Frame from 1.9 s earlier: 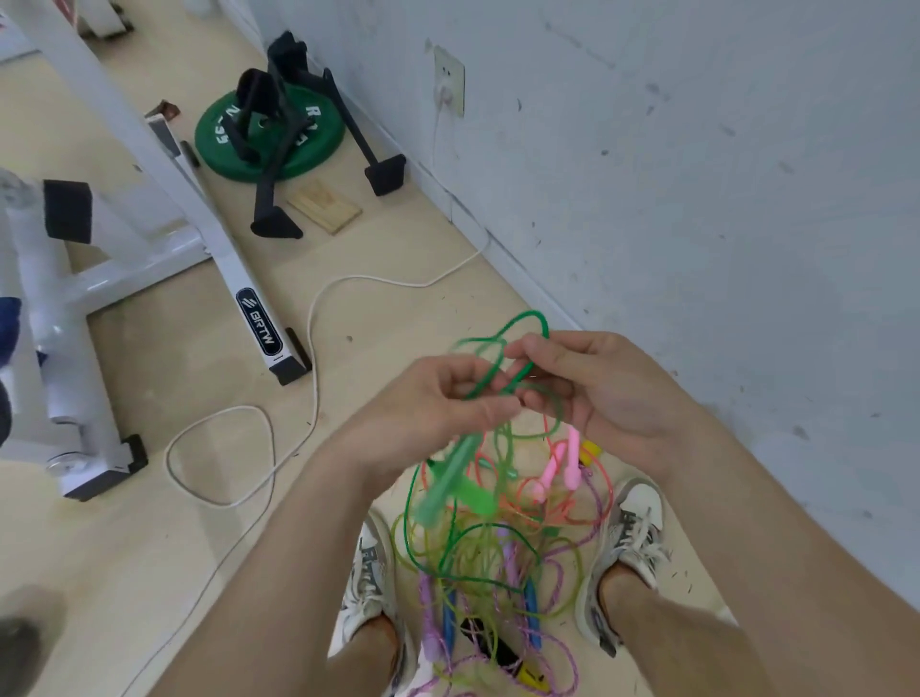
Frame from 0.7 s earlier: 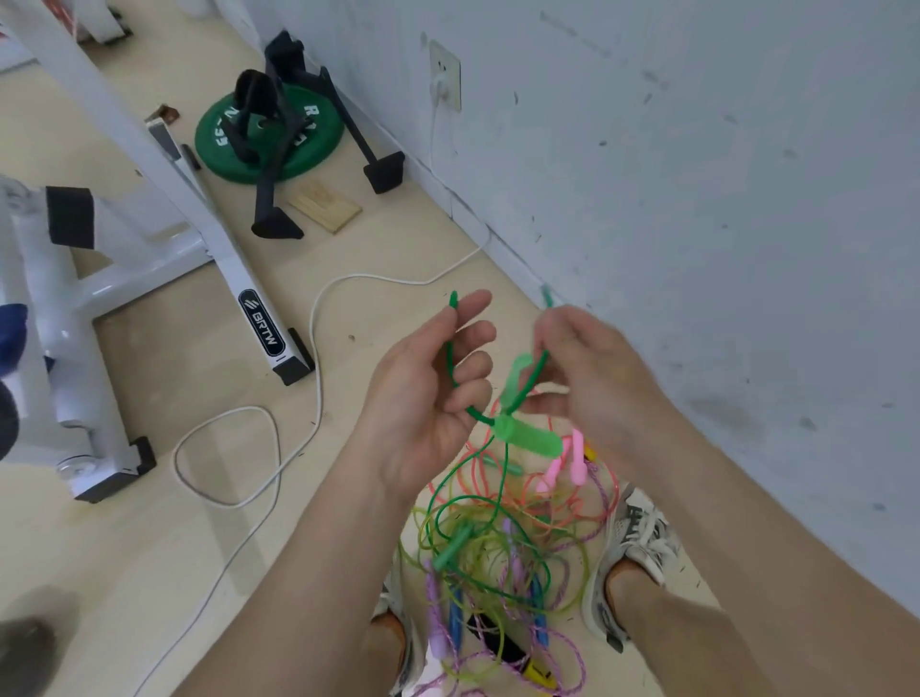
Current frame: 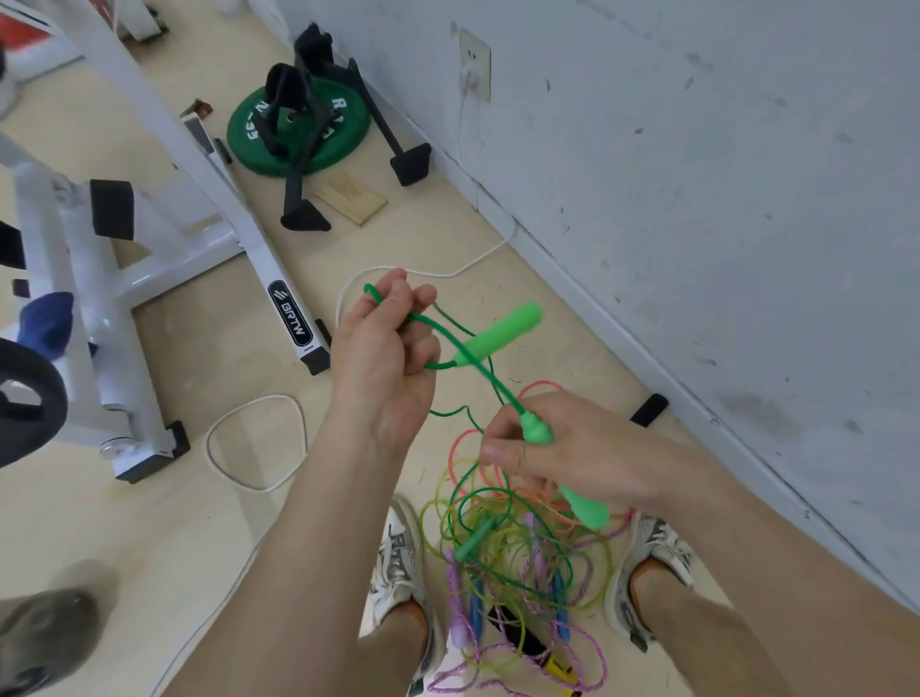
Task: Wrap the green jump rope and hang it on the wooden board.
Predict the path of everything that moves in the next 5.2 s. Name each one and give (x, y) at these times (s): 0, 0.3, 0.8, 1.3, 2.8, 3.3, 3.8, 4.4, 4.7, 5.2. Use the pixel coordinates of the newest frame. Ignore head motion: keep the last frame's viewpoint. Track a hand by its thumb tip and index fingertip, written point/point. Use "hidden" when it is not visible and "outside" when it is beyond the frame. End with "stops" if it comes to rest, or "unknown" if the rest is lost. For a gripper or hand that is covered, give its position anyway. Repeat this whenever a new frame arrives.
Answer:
green jump rope with bright green handles: (496, 395) (509, 417) (505, 455) (501, 416) (581, 435) (537, 456) (617, 319) (549, 436) (541, 458) (574, 353)
left hand: (405, 288)/(407, 283) (515, 335)/(513, 322) (455, 311)/(456, 296) (424, 301)/(441, 297) (590, 443)/(593, 433) (582, 400)/(551, 449) (549, 365)/(579, 373) (552, 424)/(560, 405) (542, 443)/(542, 434) (537, 369)/(561, 389)
right hand: (478, 447)/(487, 455) (499, 442)/(515, 406) (463, 454)/(460, 449) (470, 427)/(465, 440) (548, 452)/(594, 467) (535, 494)/(570, 499) (591, 352)/(611, 364) (536, 464)/(543, 439) (504, 487)/(564, 490) (557, 374)/(575, 397)

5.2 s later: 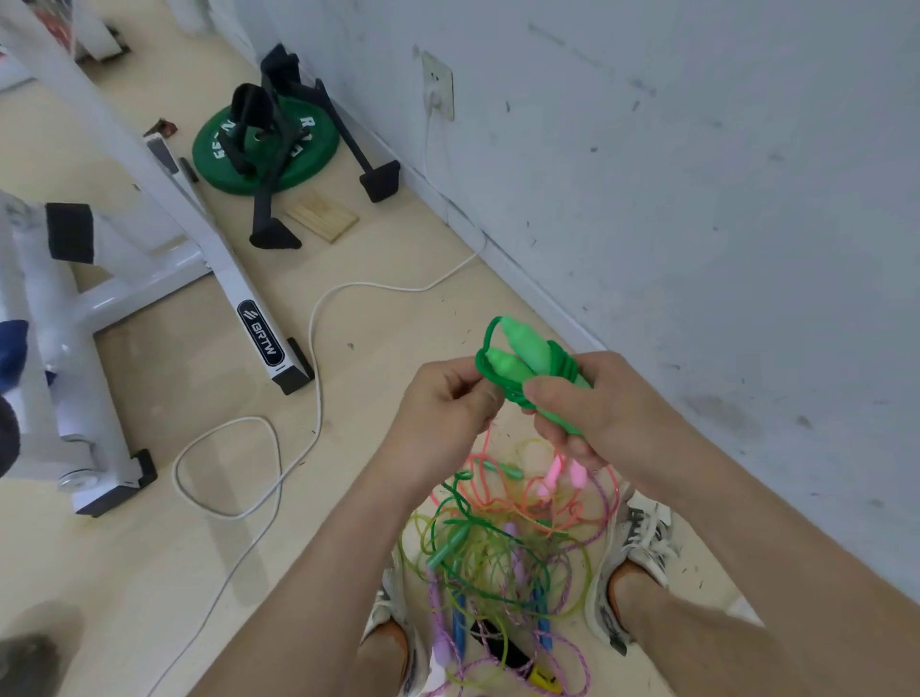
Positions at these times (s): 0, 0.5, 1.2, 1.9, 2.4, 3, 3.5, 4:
green jump rope with bright green handles: (532, 366) (550, 403) (512, 494) (552, 368) (523, 403) (535, 500) (512, 414) (564, 366)
left hand: (499, 382)/(521, 402) (520, 451)/(520, 450) (520, 457)/(515, 449) (528, 389)/(543, 422) (548, 466)/(536, 466) (552, 451)/(542, 451) (481, 382)/(519, 407) (562, 415)/(549, 433)
right hand: (516, 387)/(535, 409) (545, 447)/(558, 406) (499, 562)/(524, 482) (592, 328)/(558, 381) (561, 365)/(571, 406) (504, 396)/(553, 442) (530, 357)/(529, 392) (612, 347)/(610, 374)

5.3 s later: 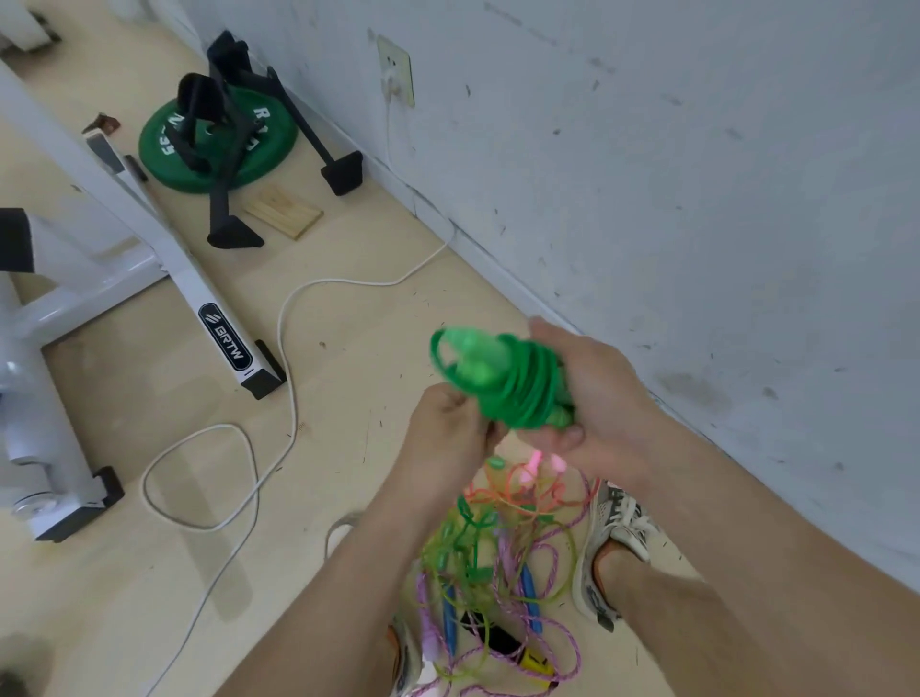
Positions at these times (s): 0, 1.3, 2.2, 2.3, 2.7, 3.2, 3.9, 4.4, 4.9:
green jump rope with bright green handles: (515, 381) (495, 474) outside hidden hidden hidden hidden hidden outside
yellow-green jump rope with translucent green handles: (471, 549) (471, 549) outside outside outside outside outside outside hidden
left hand: (509, 388)/(506, 424) (487, 417)/(492, 431) outside/(524, 611) outside/(486, 665) outside outside outside outside outside
right hand: (526, 324)/(527, 366) (465, 464)/(488, 414) unknown

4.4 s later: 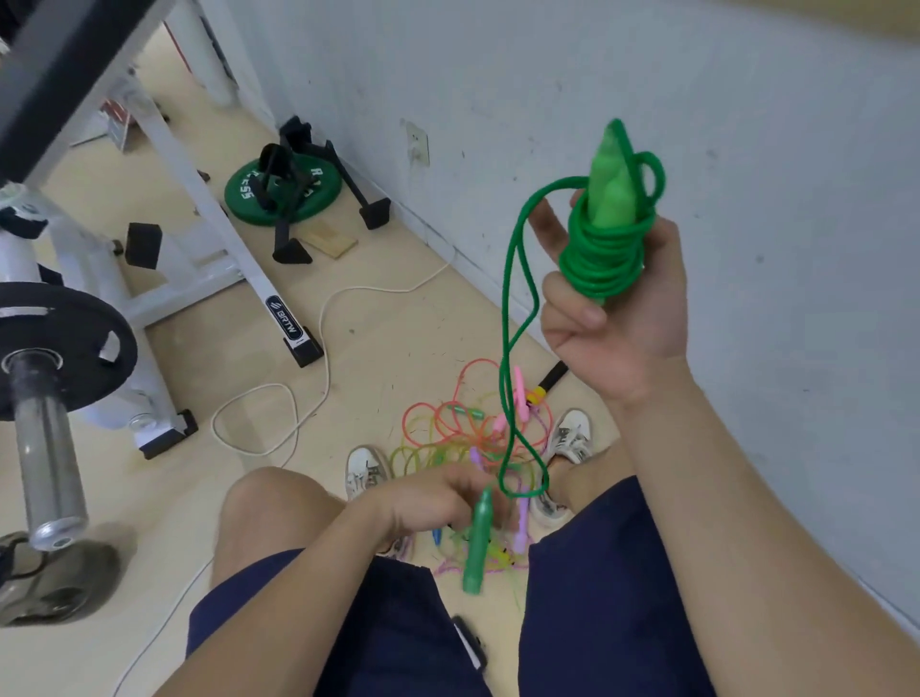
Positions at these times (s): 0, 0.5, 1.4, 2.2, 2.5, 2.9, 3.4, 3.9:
green jump rope with bright green handles: (608, 237) (621, 269) (614, 304) (547, 396) (543, 416) (521, 432) (501, 389) (526, 409)
yellow-green jump rope with translucent green handles: (474, 529) (464, 468) (435, 470) (470, 522) stops
left hand: (473, 525)/(520, 513) (429, 423)/(440, 452) (408, 462)/(412, 472) (451, 354)/(461, 335) (530, 356)/(536, 384) (494, 345)/(475, 370) (496, 415)/(502, 446) (511, 445)/(474, 450)
right hand: (618, 222)/(575, 216) (634, 255)/(604, 259) (631, 289)/(614, 297) (532, 361)/(520, 392) (502, 365)/(527, 415) (500, 352)/(517, 414) (541, 349)/(544, 393) (567, 351)/(564, 350)

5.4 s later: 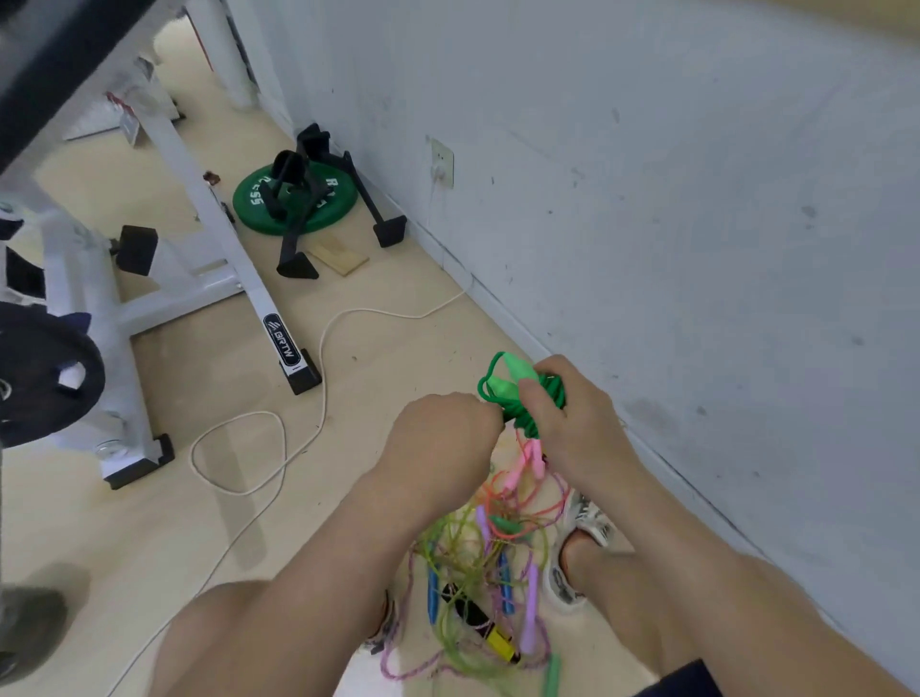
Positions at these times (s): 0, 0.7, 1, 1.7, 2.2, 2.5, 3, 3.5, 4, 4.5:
green jump rope with bright green handles: (523, 394) (481, 340) (475, 346) (487, 347) (481, 354) (480, 355) (487, 358) (501, 355) (496, 366) (502, 365)
left hand: (492, 418)/(487, 420) (481, 333)/(469, 340) (462, 324)/(459, 321) (473, 321)/(473, 313) (467, 328)/(460, 345) (454, 358)/(455, 354) (457, 341)/(464, 336) (459, 303)/(453, 329) (467, 352)/(454, 379) (471, 347)/(472, 358)
right hand: (521, 377)/(524, 390) (480, 330)/(488, 345) (478, 335)/(482, 348) (492, 331)/(493, 347) (481, 337)/(485, 352) (475, 343)/(485, 353) (479, 347)/(492, 357) (495, 324)/(468, 356) (480, 331)/(482, 362) (485, 326)/(497, 362)

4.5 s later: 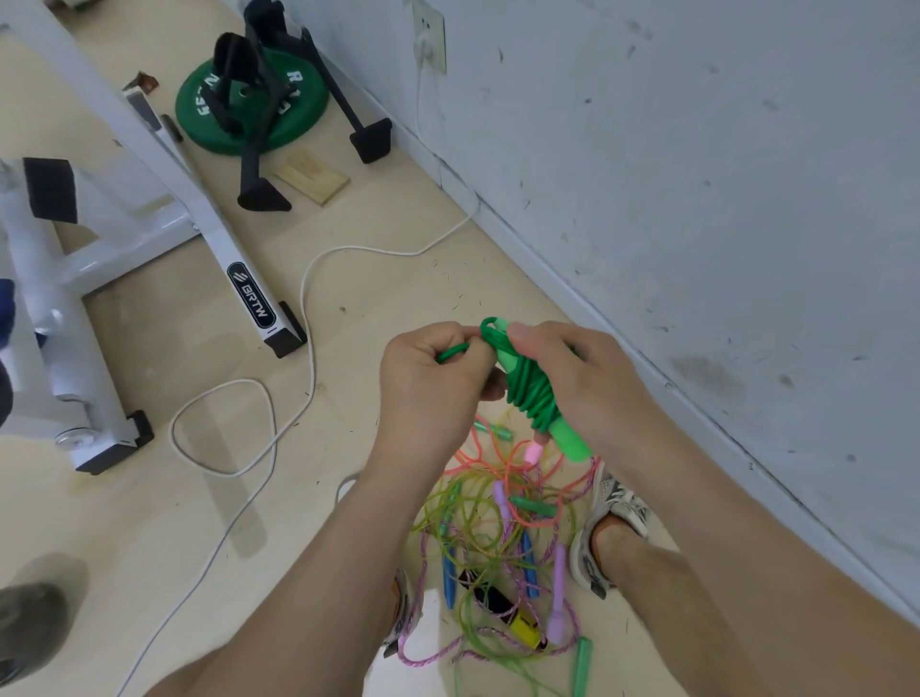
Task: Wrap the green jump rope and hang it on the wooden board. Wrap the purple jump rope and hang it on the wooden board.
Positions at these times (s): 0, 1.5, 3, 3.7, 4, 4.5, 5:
green jump rope with bright green handles: (529, 385) (793, 639) hidden hidden hidden hidden hidden
right hand: (500, 324)/(522, 384) (680, 429)/(667, 383) unknown

